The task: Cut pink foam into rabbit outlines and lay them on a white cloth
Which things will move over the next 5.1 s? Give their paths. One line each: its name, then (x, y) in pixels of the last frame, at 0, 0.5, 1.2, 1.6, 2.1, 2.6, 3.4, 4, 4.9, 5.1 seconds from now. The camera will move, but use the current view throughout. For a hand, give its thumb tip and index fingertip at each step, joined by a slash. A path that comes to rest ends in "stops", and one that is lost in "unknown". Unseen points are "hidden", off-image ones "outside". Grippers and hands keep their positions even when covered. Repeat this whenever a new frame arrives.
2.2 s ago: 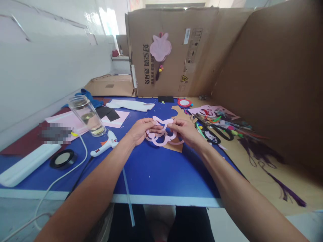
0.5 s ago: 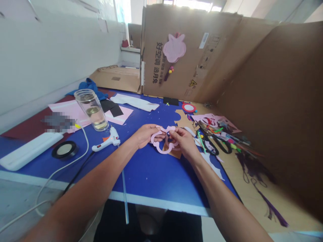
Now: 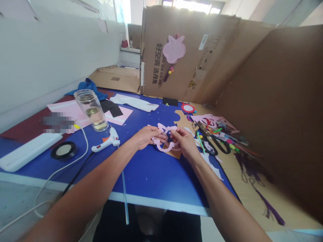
pink foam rabbit outline: (166, 137) (165, 137) (164, 138) (163, 139) (164, 140) (163, 140) (160, 134) (159, 131) (165, 127) (165, 128)
pink foam rabbit outline: (165, 139) (164, 139) (163, 140) (163, 140) (164, 141) (163, 141) (158, 136) stops
left hand: (164, 132)/(163, 134) (165, 132)/(164, 134) (163, 131)/(163, 133) (162, 131)/(163, 133) (165, 132)/(165, 134) (164, 132)/(165, 134) (160, 125)/(159, 128) (156, 123)/(157, 125) (162, 131)/(161, 130) (161, 130)/(161, 128)

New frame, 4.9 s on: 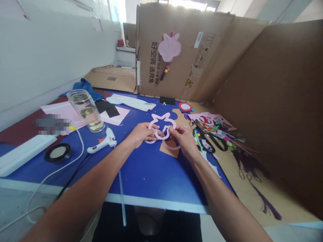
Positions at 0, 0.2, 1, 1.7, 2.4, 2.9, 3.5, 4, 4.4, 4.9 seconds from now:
pink foam rabbit outline: (162, 126) (162, 127) (159, 129) (158, 130) (157, 131) (156, 131) (149, 127) (154, 129) (156, 132) (157, 130)
left hand: (159, 130)/(158, 129) (158, 129)/(158, 128) (157, 124)/(158, 125) (155, 123)/(156, 125) (154, 122)/(154, 125) (154, 122)/(154, 124) (148, 116)/(148, 119) (154, 120)/(153, 122) (155, 123)/(156, 125) (152, 121)/(152, 122)

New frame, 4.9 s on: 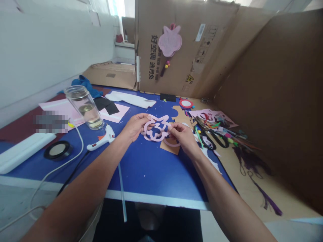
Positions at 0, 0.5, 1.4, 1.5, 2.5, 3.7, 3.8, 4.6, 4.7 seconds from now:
pink foam rabbit outline: (157, 127) (165, 127) (161, 129) (161, 129) (154, 125) (147, 119) (148, 120) stops
left hand: (152, 117)/(152, 118) (144, 125)/(143, 124) (142, 127)/(143, 128) (143, 127)/(143, 128) (151, 116)/(155, 119) (144, 110)/(148, 113) (145, 111)/(149, 114) (147, 113)/(150, 116) (147, 114)/(150, 117)
right hand: (167, 126)/(169, 130) (170, 125)/(171, 128) (167, 127)/(169, 130) (167, 127)/(169, 130) (163, 125)/(166, 127) (165, 127)/(163, 128) (166, 126)/(165, 128) (162, 131)/(161, 131) (161, 131)/(162, 132)

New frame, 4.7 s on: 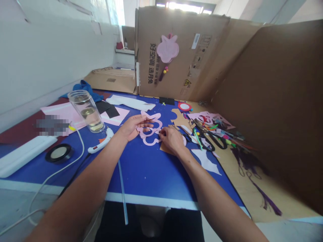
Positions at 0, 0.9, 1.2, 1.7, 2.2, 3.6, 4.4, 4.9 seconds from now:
pink foam rabbit outline: (149, 124) (148, 124) (149, 125) (151, 126) (158, 127) (163, 131) stops
pink foam rabbit outline: (152, 136) (155, 133) (157, 133) (161, 134) (154, 133) (160, 134) stops
left hand: (147, 117)/(150, 119) (147, 116)/(149, 119) (148, 117)/(150, 120) (149, 118)/(152, 120) (153, 121)/(157, 123) (156, 122)/(158, 124) (160, 127)/(162, 125) (157, 127)/(159, 122)
right hand: (161, 133)/(161, 135) (163, 129)/(161, 128) (164, 129)/(162, 128) (166, 128)/(166, 124) (169, 124)/(164, 126) (169, 124)/(169, 128) stops

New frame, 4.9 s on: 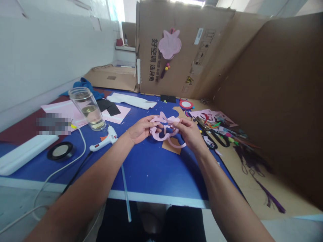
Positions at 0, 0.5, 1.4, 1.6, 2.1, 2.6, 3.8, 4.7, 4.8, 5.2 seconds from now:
pink foam rabbit outline: (165, 126) (164, 129) (164, 131) (163, 129) (161, 128) (163, 129) (159, 130) (161, 132) stops
left hand: (159, 124)/(161, 119) (156, 114)/(162, 123) (161, 125)/(162, 123) (160, 125)/(161, 122) (159, 124)/(160, 119) (160, 124)/(161, 123) (158, 123)/(159, 122) (159, 119)/(160, 121) (161, 122)/(161, 121) (162, 125)/(161, 125)
right hand: (173, 123)/(172, 125) (175, 123)/(173, 124) (170, 126)/(169, 126) (169, 125)/(169, 128) (168, 125)/(169, 128) (170, 124)/(171, 127) (167, 127)/(167, 124) (168, 126)/(170, 131) stops

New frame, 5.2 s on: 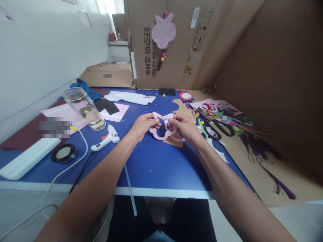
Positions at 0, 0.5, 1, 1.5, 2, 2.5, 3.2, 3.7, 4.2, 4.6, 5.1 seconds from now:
left hand: (161, 119)/(160, 120) (160, 117)/(158, 121) (161, 118)/(159, 121) (161, 118)/(160, 121) (162, 118)/(161, 121) (160, 118)/(160, 121) (158, 117)/(158, 119) (157, 117)/(157, 119) (157, 116)/(155, 119) stops

